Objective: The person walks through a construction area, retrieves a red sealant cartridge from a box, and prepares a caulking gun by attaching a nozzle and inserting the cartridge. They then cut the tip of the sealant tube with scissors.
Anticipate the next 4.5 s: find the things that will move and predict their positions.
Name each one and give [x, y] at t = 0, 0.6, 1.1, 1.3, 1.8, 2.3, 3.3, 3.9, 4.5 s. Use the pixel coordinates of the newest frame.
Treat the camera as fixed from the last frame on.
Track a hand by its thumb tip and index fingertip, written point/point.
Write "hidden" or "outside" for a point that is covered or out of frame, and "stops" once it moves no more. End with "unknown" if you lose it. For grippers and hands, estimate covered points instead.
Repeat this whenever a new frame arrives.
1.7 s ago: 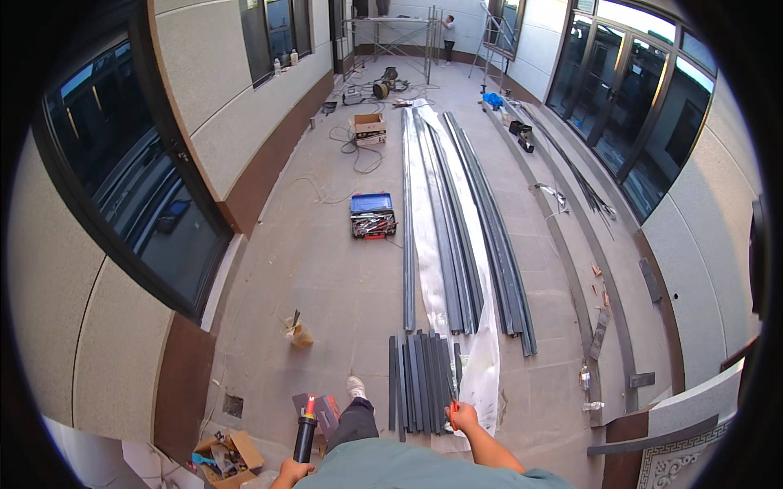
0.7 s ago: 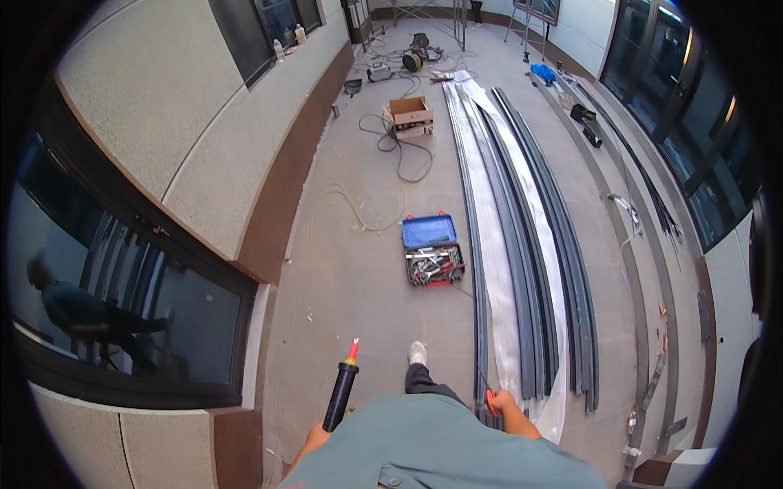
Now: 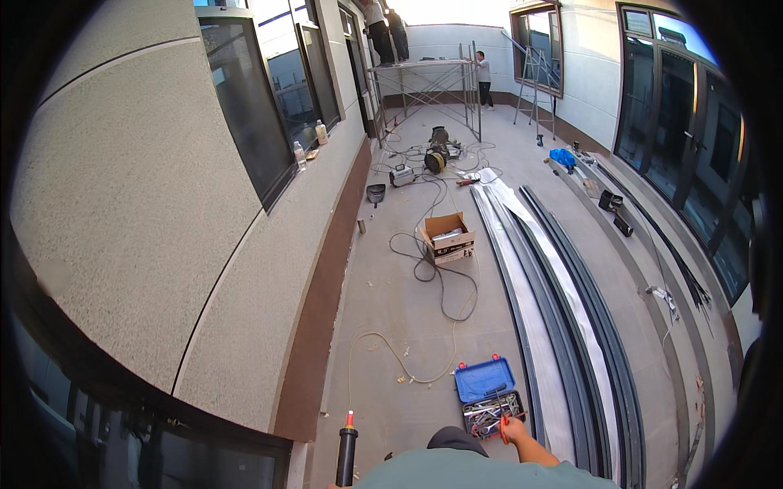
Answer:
black caulking gun with red nozzle: [346, 457] [330, 364] [342, 311] [343, 285] [361, 242] [380, 225] [389, 269] [415, 228] [415, 228]
orange-handled scissors: [503, 423] [479, 353] [468, 308] [484, 320] [471, 269] [479, 233] [452, 251] [445, 236] [450, 236]
left hand: [351, 482]/[343, 483] [331, 387]/[323, 394] [341, 327]/[335, 333] [343, 296]/[339, 300] [360, 250]/[354, 253] [379, 230]/[374, 234] [390, 276]/[382, 276] [433, 236]/[433, 234] [441, 248]/[441, 248]
right hand: [496, 424]/[501, 427] [472, 356]/[478, 361] [461, 310]/[469, 316] [475, 319]/[481, 329] [465, 268]/[471, 275] [472, 231]/[476, 238] [445, 252]/[450, 255] [437, 237]/[440, 237] [441, 236]/[445, 236]

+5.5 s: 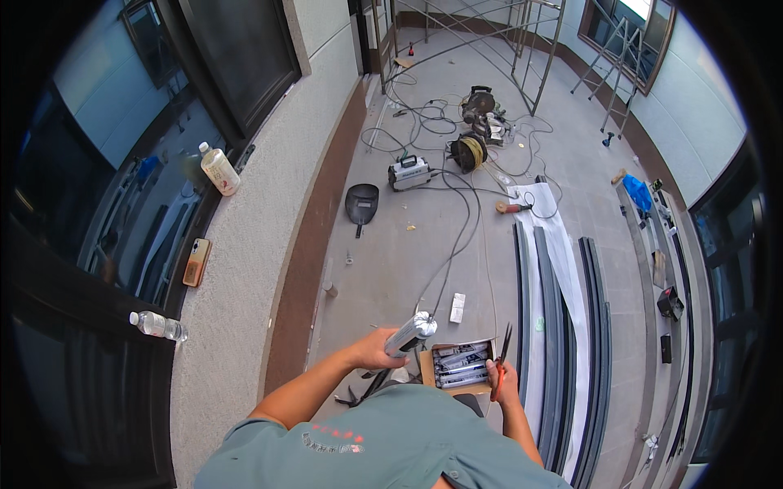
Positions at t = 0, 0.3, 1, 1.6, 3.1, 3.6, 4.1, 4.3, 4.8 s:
orange-handled scissors: [500, 364] [487, 367] [511, 403] [517, 408] [538, 432] [532, 431] [520, 432] stops
silver foil sealant tube: [404, 340] [399, 362] [443, 405] [453, 408] [477, 429] [466, 431] [465, 433] [461, 437] [460, 442]
left hand: [407, 364]/[413, 345] [403, 381]/[403, 359] [443, 422]/[438, 408] [460, 434]/[456, 408] [471, 439]/[482, 412] [462, 444]/[473, 411] [456, 444]/[475, 411] [459, 453]/[472, 419] [463, 462]/[475, 425]
right hand: [487, 364]/[491, 374] [471, 369]/[483, 367] [501, 417]/[514, 394] [504, 418]/[510, 413] [523, 446]/[537, 423] [518, 441]/[522, 439] [504, 440]/[518, 421] stops

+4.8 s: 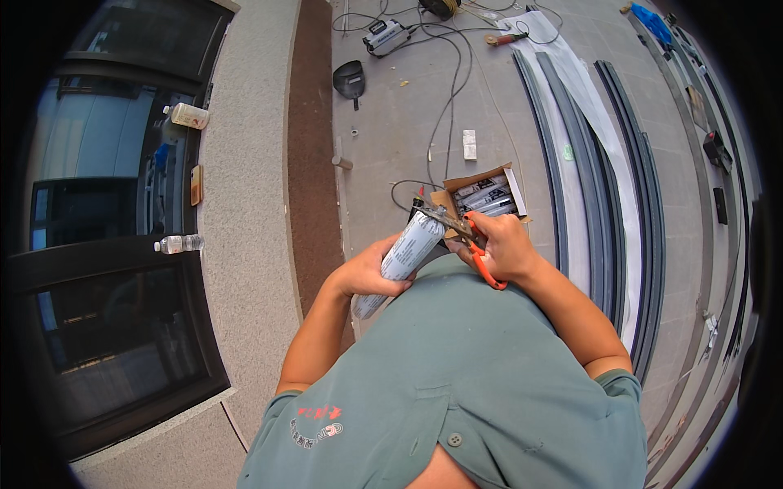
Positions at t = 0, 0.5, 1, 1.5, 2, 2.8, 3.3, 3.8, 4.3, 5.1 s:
orange-handled scissors: [471, 240] [476, 233] [501, 212] [516, 242] [520, 266] [500, 211] [483, 204] [483, 204] [483, 204] [499, 208]
silver foil sealant tube: [403, 259] [416, 247] [407, 245] [413, 240] [404, 241] [375, 292] [385, 314] [396, 330] [392, 320] [379, 331]
left hand: [409, 285]/[424, 238] [421, 267]/[424, 226] [418, 263]/[420, 229] [409, 265]/[407, 233] [394, 272]/[389, 256] [383, 298]/[377, 293] [393, 313]/[384, 312] [403, 323]/[396, 325] [399, 315]/[391, 314] [391, 320]/[384, 319]
right hand: [453, 246]/[471, 232] [461, 233]/[480, 233] [486, 217]/[503, 224] [510, 251]/[522, 246] [522, 281]/[528, 274] [503, 216]/[506, 209] [449, 215]/[447, 210] [425, 224]/[426, 222] [471, 217]/[472, 217] [497, 217]/[506, 209]

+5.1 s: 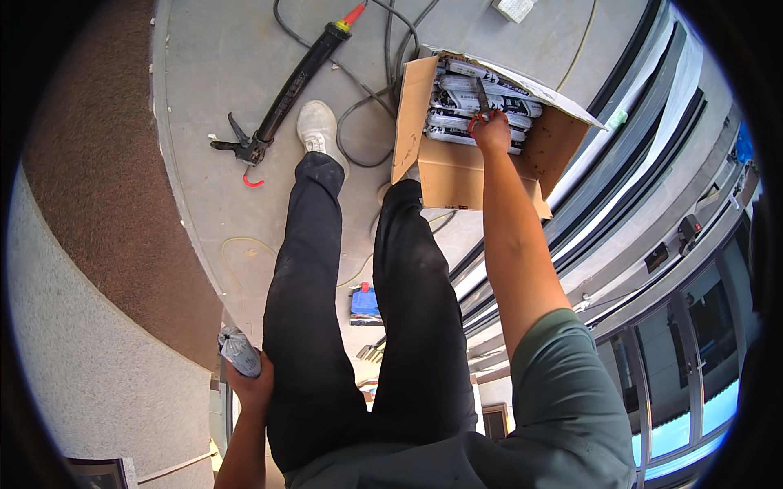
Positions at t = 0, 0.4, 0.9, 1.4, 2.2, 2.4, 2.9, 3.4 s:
orange-handled scissors: [485, 110] [477, 115] [471, 111] [504, 133] [596, 347] [556, 419] outside hidden
silver foil sealant tube: [241, 355] [234, 352] [238, 352] [279, 339] outside outside hidden hidden
silver foil sealant tube: hidden hidden hidden [476, 134] [549, 353] [508, 424] outside outside
left hand: [262, 353]/[249, 349] [256, 353]/[244, 348] [261, 354]/[248, 347] [294, 348]/[277, 336] [131, 438]/[115, 435] [81, 436]/[69, 439] unknown
right hand: [474, 122]/[494, 116] [474, 120]/[485, 110] [475, 115]/[478, 99] [489, 139]/[499, 118] [549, 364]/[603, 337] [509, 438]/[562, 427] outside unknown

